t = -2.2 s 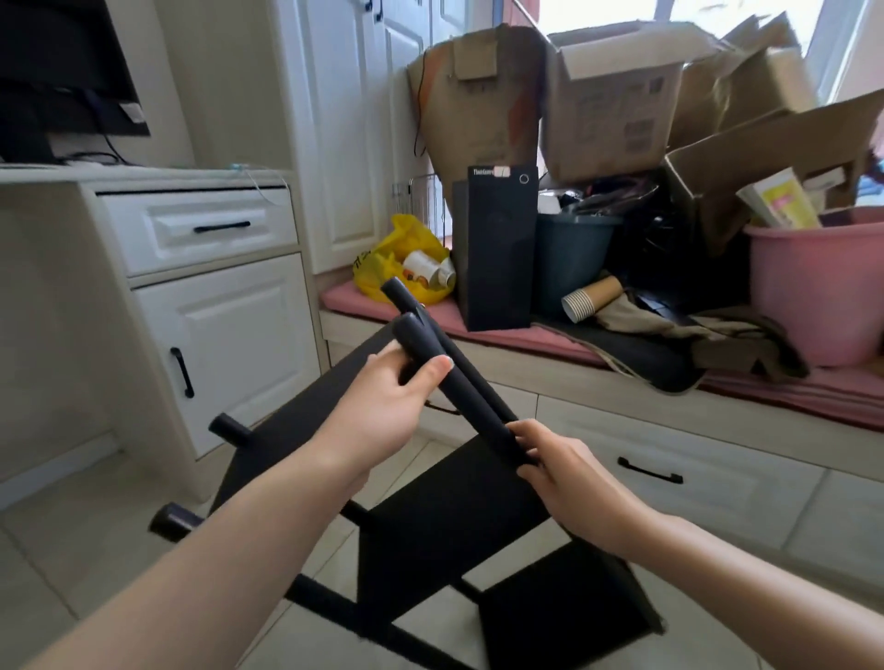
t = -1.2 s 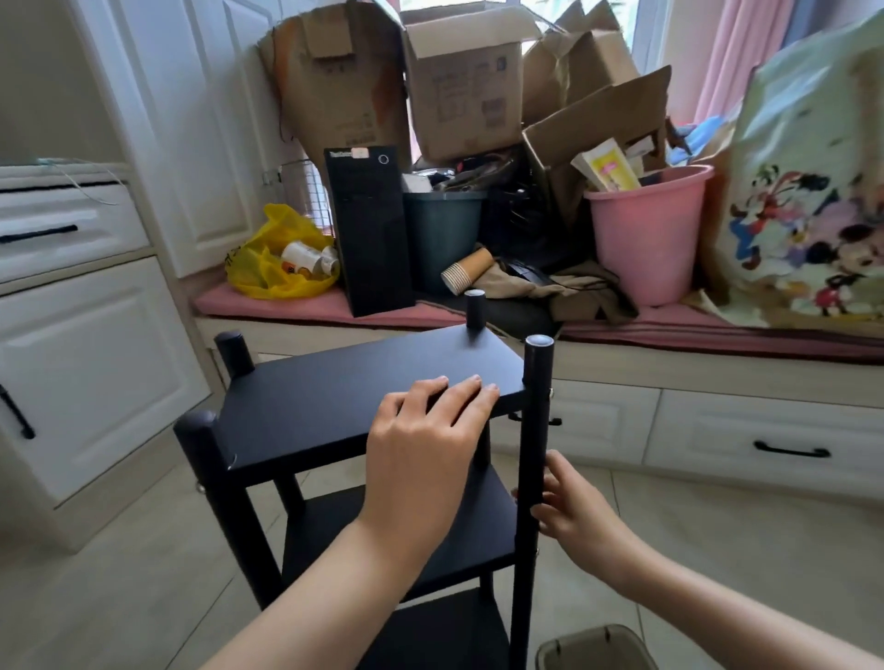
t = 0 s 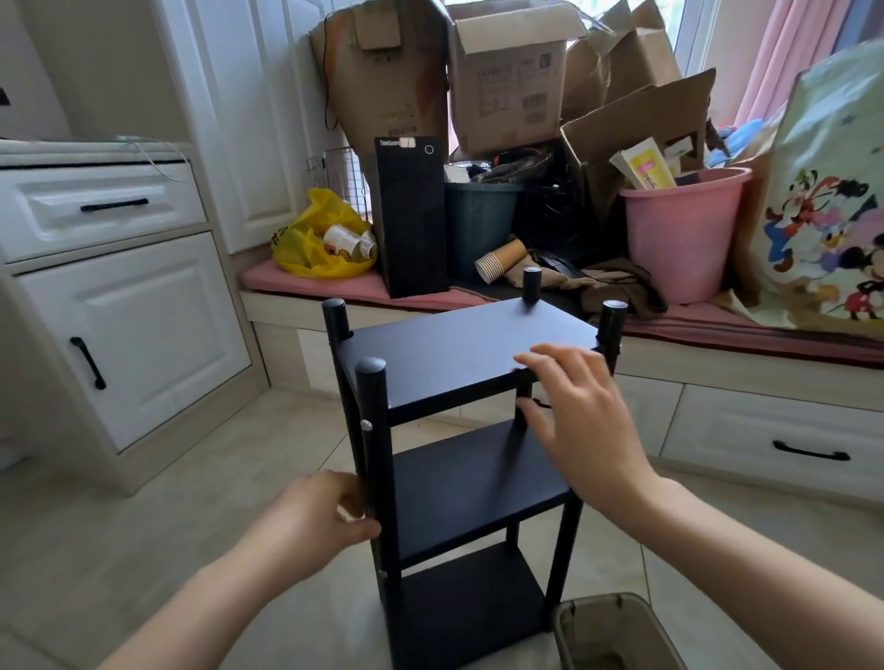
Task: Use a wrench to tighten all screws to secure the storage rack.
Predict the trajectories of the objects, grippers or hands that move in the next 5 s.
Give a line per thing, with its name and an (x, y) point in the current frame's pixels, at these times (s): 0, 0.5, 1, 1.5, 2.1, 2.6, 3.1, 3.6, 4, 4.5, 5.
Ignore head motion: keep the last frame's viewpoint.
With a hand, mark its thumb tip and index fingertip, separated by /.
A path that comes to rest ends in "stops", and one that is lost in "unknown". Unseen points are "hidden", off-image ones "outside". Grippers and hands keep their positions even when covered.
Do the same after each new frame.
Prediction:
black three-tier storage rack: (463, 481) (461, 477) (497, 479) (521, 500) (511, 497) (504, 467) (519, 469) (518, 474) (523, 477) (529, 489) (545, 490)
translucent brown plastic bin: (615, 641) (615, 641) (615, 641) (615, 641) (615, 641) (615, 641) (615, 641) (615, 641) outside outside outside
left hand: (381, 520)/(373, 513) (391, 510)/(394, 494) (512, 533)/(507, 514) (552, 564)/(552, 536) (535, 559)/(544, 531) (550, 481)/(552, 454) (555, 440)/(559, 429) (546, 423)/(548, 410) (553, 426)/(552, 408) (565, 437)/(561, 419) (571, 440)/(569, 425)
right hand: (522, 404)/(521, 360) (522, 407)/(491, 364) (577, 391)/(554, 357) (592, 414)/(575, 390) (540, 433)/(537, 390) (532, 386)/(558, 350) (566, 356)/(566, 344) (625, 598)/(631, 607) outside outside outside

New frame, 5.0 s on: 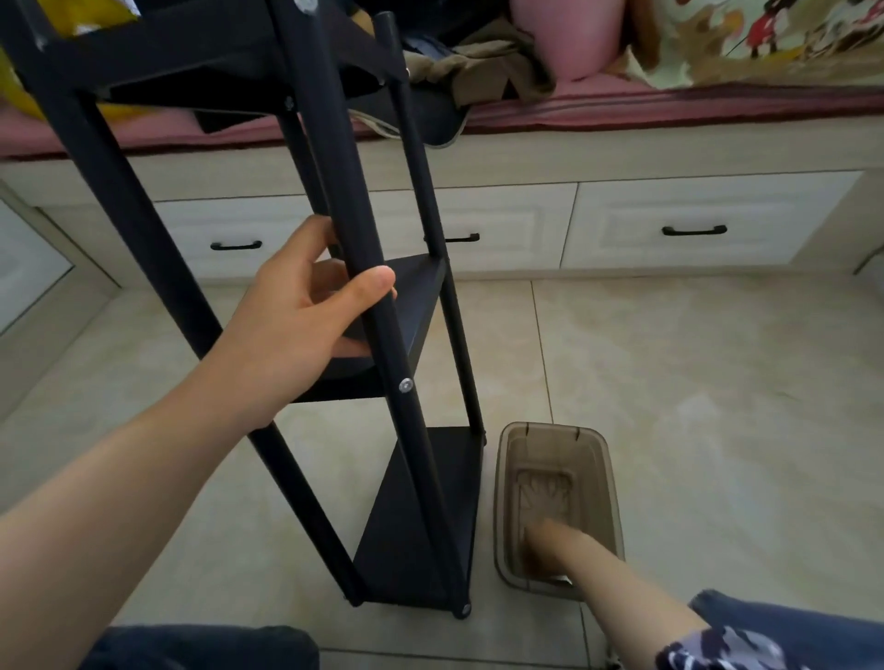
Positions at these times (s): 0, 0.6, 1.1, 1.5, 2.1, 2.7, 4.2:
black three-tier storage rack: (359, 338) (378, 340) (356, 343) (338, 348) (322, 338) (316, 353) (326, 375)
small silver wrench: hidden hidden hidden hidden (466, 237) (324, 166) (175, 72)
left hand: (384, 264)/(379, 243) (405, 275)/(401, 249) (384, 269)/(381, 249) (383, 274)/(379, 263) (356, 264)/(348, 253) (321, 263)/(318, 250) (265, 279)/(246, 279)
right hand: (527, 551)/(530, 540) (544, 555)/(537, 544) (534, 531)/(527, 522) (526, 425)/(511, 424) (485, 266)/(485, 285) (374, 217)/(354, 262) (279, 150)/(256, 173)

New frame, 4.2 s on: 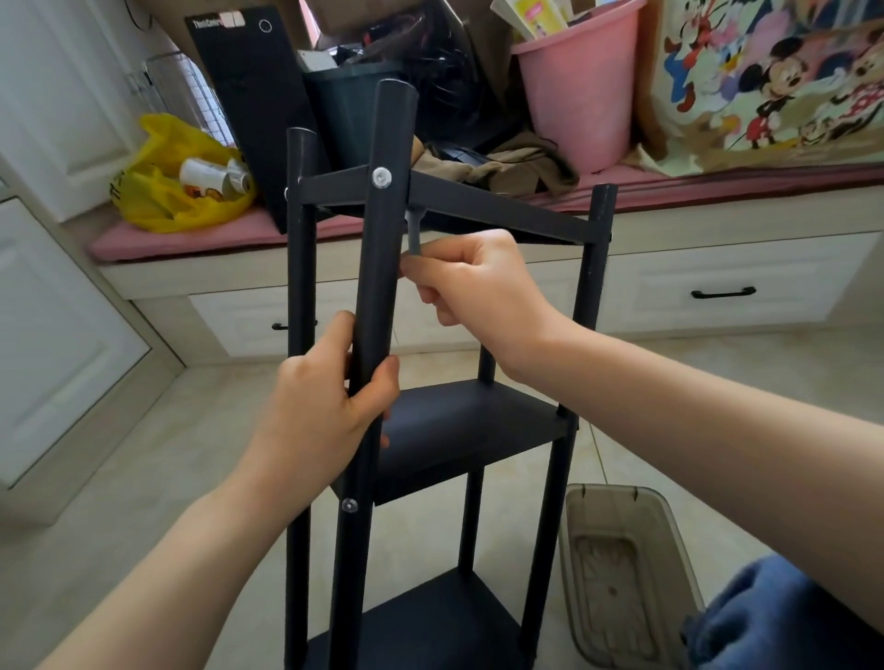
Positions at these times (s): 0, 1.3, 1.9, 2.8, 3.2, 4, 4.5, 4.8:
black three-tier storage rack: (442, 435) (406, 443) (400, 444) (389, 444) stops
small silver wrench: (414, 235) (350, 239) (345, 254) (320, 243) (320, 244) (321, 247) (314, 246) (306, 246)
left hand: (392, 357)/(379, 357) (324, 373)/(316, 371) (324, 382)/(313, 377) (310, 383)/(300, 380) (306, 390)/(298, 386) stops
right hand: (406, 259)/(392, 277) (342, 258)/(327, 288) (344, 286)/(336, 320) (319, 265)/(323, 301) (301, 253)/(312, 291) (326, 274)/(326, 308) (312, 270)/(299, 296) (307, 267)/(311, 311)

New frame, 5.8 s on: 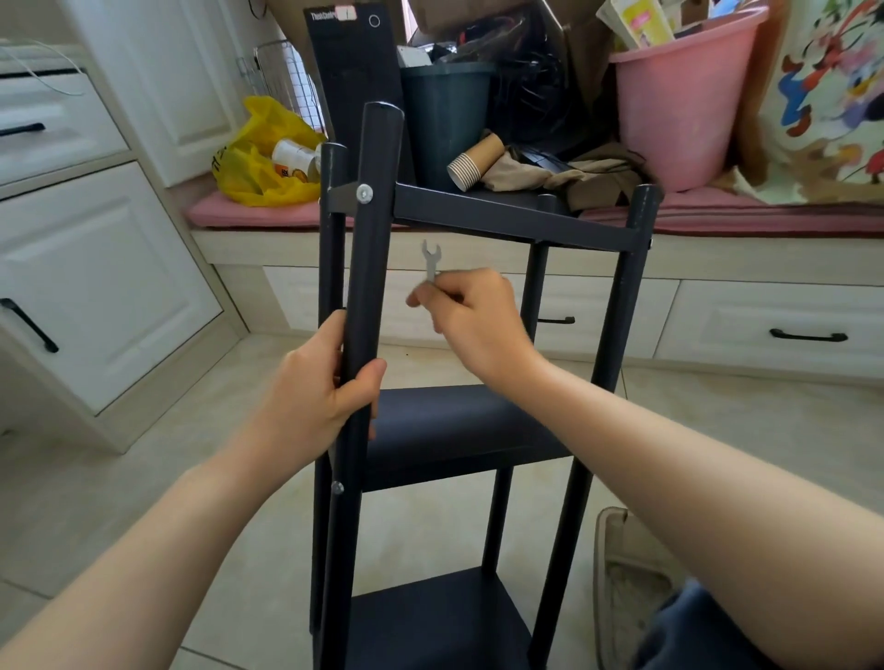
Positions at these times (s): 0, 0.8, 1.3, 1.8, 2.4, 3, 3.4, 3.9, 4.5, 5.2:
black three-tier storage rack: (445, 431) (458, 433) (455, 425) (429, 416) (438, 438) (440, 440) (429, 436) (497, 452) (510, 448) (503, 448)
small silver wrench: (431, 267) (609, 331) (619, 300) (557, 285) (526, 296) (475, 296) (456, 284) (469, 251) (517, 233) (478, 227)
left hand: (377, 359)/(375, 352) (396, 369)/(383, 352) (369, 357)/(366, 343) (303, 349)/(292, 346) (312, 354)/(296, 337) (396, 435)/(367, 373) (525, 401)/(514, 415) (531, 400)/(522, 424) (488, 364)/(490, 391) (462, 365)/(456, 388)
right hand: (423, 285)/(407, 305) (597, 347)/(583, 367) (598, 315)/(582, 333) (534, 313)/(519, 335) (497, 332)/(488, 354) (458, 334)/(432, 344) (438, 319)/(415, 335) (450, 285)/(425, 296) (513, 265)/(513, 313) (472, 241)/(461, 285)

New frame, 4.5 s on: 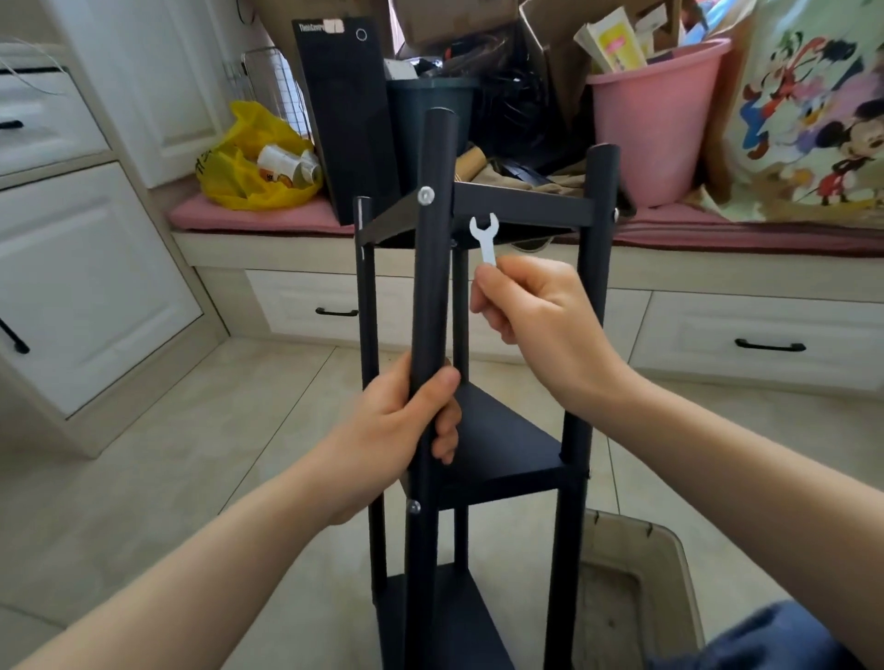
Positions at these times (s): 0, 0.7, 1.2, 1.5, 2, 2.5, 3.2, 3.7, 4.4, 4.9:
black three-tier storage rack: (477, 445) (471, 445) (459, 446) (462, 448) (462, 448) (465, 450) stops
small silver wrench: (486, 244) (451, 237) (436, 238) (432, 235) (428, 233) (431, 234) (443, 234) (430, 234) (435, 238) (445, 235)
left hand: (458, 366)/(459, 391) (433, 367)/(428, 389) (417, 365)/(414, 385) (420, 371)/(416, 394) (426, 371)/(419, 392) (427, 373)/(419, 397) stops
right hand: (483, 274)/(482, 319) (446, 251)/(434, 291) (431, 255)/(416, 290) (429, 247)/(409, 278) (420, 246)/(410, 286) (423, 246)/(419, 287) (438, 247)/(437, 289) (419, 244)/(413, 284) (425, 251)/(425, 294) (440, 250)/(442, 292)

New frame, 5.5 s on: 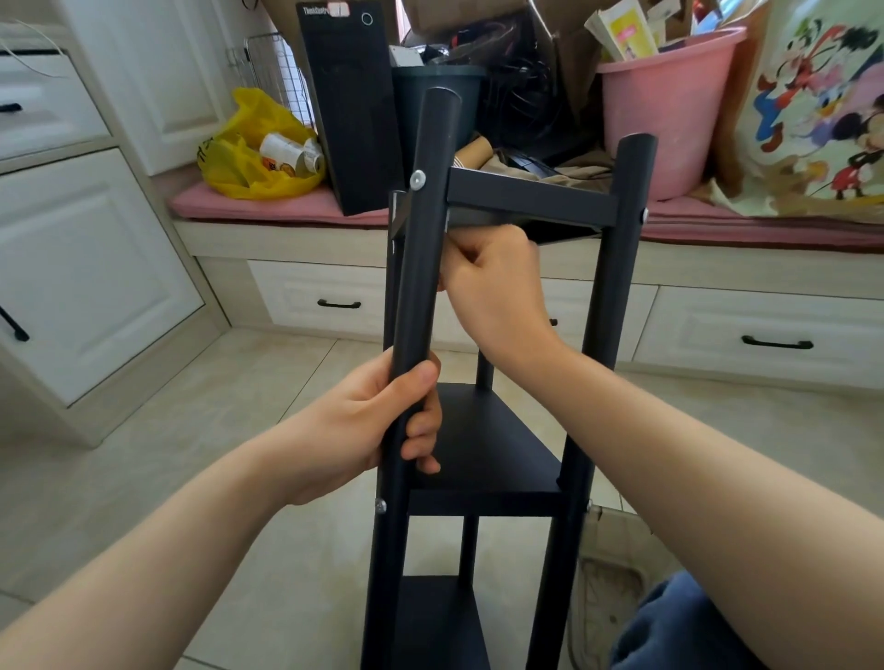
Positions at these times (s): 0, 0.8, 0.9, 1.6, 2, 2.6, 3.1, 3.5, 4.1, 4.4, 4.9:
black three-tier storage rack: (477, 448) (467, 445) (462, 442) (464, 434) (454, 429) (459, 425) (453, 440) (442, 430) (413, 437) (428, 458) (463, 464)
small silver wrench: (453, 233) (450, 250) (461, 257) (604, 250) (581, 247) (552, 223) (478, 241) (462, 234) (441, 276) (431, 268) (444, 251)
left hand: (439, 368)/(431, 392) (435, 366)/(424, 381) (437, 368)/(422, 376) (440, 351)/(420, 364) (420, 346)/(406, 363) (373, 336)/(367, 356) (351, 322)/(350, 327) (363, 296)/(360, 290) (396, 326)/(421, 363) (398, 332)/(409, 383) (412, 331)/(425, 391)
right hand: (436, 233)/(433, 276) (440, 268)/(434, 311) (452, 279)/(444, 317) (580, 271)/(560, 300) (559, 267)/(540, 293) (530, 249)/(503, 274) (459, 279)/(429, 299) (445, 261)/(413, 289) (430, 299)/(414, 329) (421, 292)/(403, 321) (434, 269)/(427, 305)

